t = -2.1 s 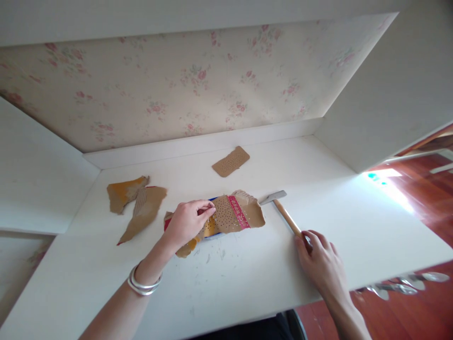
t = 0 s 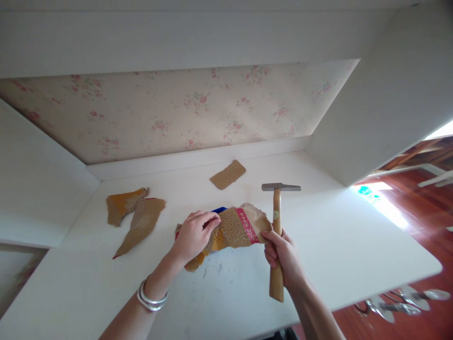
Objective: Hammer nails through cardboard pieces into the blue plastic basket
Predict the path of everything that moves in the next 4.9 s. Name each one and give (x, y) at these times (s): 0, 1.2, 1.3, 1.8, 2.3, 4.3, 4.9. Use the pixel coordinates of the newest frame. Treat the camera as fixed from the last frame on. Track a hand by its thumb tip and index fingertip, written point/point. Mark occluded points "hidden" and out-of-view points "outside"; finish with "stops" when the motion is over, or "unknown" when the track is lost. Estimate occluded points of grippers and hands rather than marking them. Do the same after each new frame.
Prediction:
wooden-handled hammer: (277, 230) (284, 240) (290, 238) (259, 253) (252, 261) (258, 264) (255, 264)
perforated cardboard with red stripes: (224, 230) (227, 235) (228, 237) stops
left hand: (219, 220)/(221, 222) (224, 227)/(225, 230) (224, 227)/(226, 230) (223, 229)/(227, 234) (224, 229)/(227, 236) stops
right hand: (262, 230)/(272, 235) (272, 235)/(276, 248) (277, 236)/(282, 253) (261, 281)/(274, 303) (254, 286)/(268, 308) (256, 285)/(270, 305) unknown

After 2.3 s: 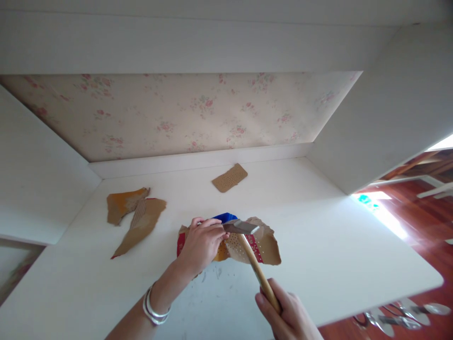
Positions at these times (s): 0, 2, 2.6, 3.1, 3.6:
wooden-handled hammer: (256, 267) (258, 267) (257, 267) (255, 267) (299, 254)

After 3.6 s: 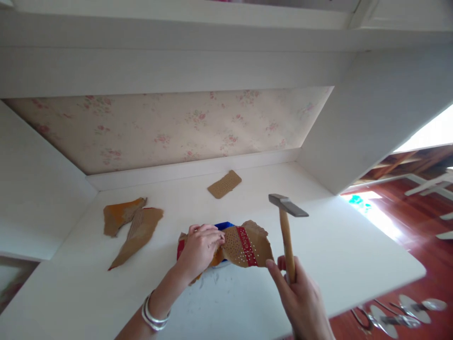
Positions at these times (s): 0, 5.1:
wooden-handled hammer: (288, 250) (270, 278)
perforated cardboard with red stripes: (228, 246) (234, 265)
left hand: (223, 239)/(228, 240) (229, 257)/(233, 248)
right hand: (270, 263)/(278, 273) (270, 306)/(289, 331)

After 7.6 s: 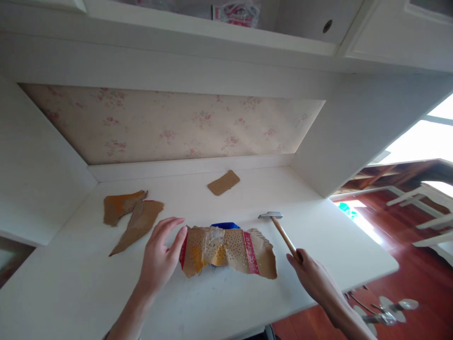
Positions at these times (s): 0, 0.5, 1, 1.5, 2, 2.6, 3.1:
wooden-handled hammer: (289, 245) (286, 239) (287, 241) (295, 254) stops
perforated cardboard with red stripes: (226, 249) (227, 250) (227, 250) (228, 251) (227, 249) (223, 244) (214, 236)
left hand: (185, 230)/(185, 222) (178, 265)/(177, 260) (184, 271)/(185, 270) (183, 272)/(184, 272) (187, 262)/(196, 261) (196, 257)/(194, 241) (195, 229)/(184, 215)
right hand: (290, 255)/(295, 265) (288, 247)/(291, 254) (287, 247)/(289, 248) (266, 271)/(264, 273) (271, 259)/(265, 271) (266, 277)/(259, 279) (245, 277)/(235, 279)

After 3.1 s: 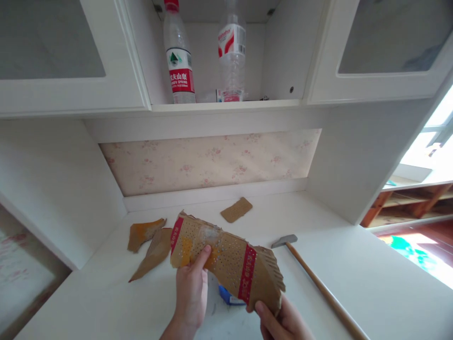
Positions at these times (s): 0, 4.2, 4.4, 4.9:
perforated cardboard with red stripes: (225, 256) (215, 228) (213, 226) (221, 226)
left hand: (207, 245)/(198, 233) (209, 224)/(210, 224) (210, 225)/(212, 226) (225, 232)/(222, 228)
right hand: (257, 301)/(249, 312) (243, 226)/(242, 226) (250, 225)/(247, 224) (232, 233)/(227, 231)

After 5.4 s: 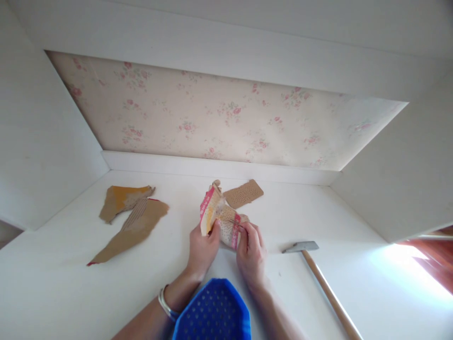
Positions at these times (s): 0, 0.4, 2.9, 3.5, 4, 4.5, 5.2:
perforated cardboard with red stripes: (223, 219) (198, 204) (227, 233) (219, 226) (227, 236) (225, 236) (215, 221)
right hand: (243, 231)/(238, 226) (254, 222)/(251, 218) (245, 222)/(243, 216) (234, 231)/(230, 220) (237, 231)/(227, 227) (243, 233)/(230, 226) (261, 223)/(256, 219)

